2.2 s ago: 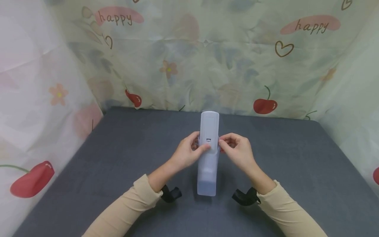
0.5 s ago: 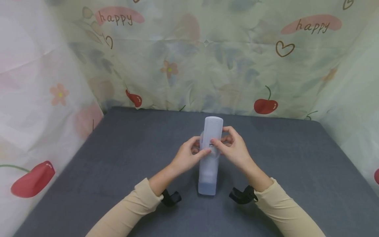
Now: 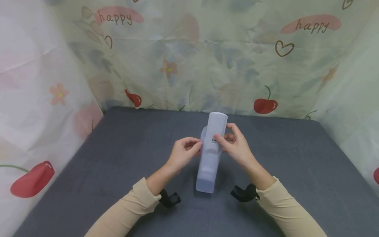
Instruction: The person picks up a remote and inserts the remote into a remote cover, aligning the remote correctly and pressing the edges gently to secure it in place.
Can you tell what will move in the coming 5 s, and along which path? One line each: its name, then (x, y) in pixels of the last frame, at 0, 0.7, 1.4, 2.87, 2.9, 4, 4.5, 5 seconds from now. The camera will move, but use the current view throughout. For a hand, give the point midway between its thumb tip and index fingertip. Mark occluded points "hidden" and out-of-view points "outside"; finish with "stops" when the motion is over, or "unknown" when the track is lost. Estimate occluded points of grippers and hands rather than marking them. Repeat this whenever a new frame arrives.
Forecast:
white remote control: (212, 146) (210, 149) (209, 151) (205, 149) (205, 149) (205, 141) (212, 136) (206, 159)
translucent silicone remote cover: (209, 162) (207, 165) (207, 165) (204, 163) (204, 163) (206, 154) (209, 134) (205, 148)
left hand: (202, 143) (201, 141) (201, 141) (204, 141) (204, 141) (202, 135) (196, 134) (201, 140)
right hand: (216, 131) (214, 134) (212, 136) (215, 145) (215, 146) (209, 146) (213, 142) (212, 149)

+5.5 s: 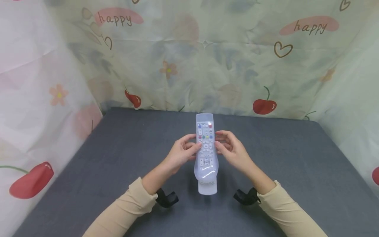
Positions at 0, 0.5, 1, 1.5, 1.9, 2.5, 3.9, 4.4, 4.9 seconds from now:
right hand: (214, 138) (210, 142) (215, 140) (217, 144) (216, 146) (209, 143) stops

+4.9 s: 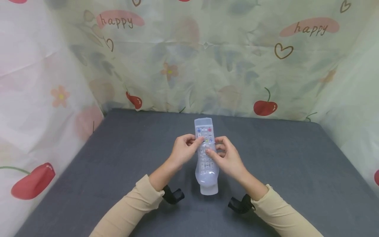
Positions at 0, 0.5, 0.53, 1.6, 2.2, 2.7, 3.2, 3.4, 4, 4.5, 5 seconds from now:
right hand: (209, 146) (209, 146) (210, 145) (217, 145) (214, 148) (208, 146) stops

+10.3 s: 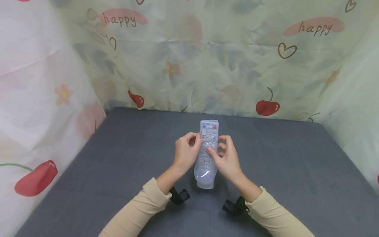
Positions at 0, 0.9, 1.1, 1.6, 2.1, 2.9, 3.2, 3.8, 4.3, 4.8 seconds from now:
translucent silicone remote cover: (207, 153) (207, 155) (207, 156) (207, 156) (205, 155) (208, 161) (204, 161) (204, 161) (203, 158) (206, 156)
left hand: (201, 136) (203, 137) (203, 137) (204, 136) (203, 135) (208, 139) (207, 140) (204, 138) (202, 136) (204, 134)
right hand: (211, 144) (210, 147) (210, 148) (210, 152) (211, 151) (219, 144) (218, 147) (217, 150) (208, 147) (208, 148)

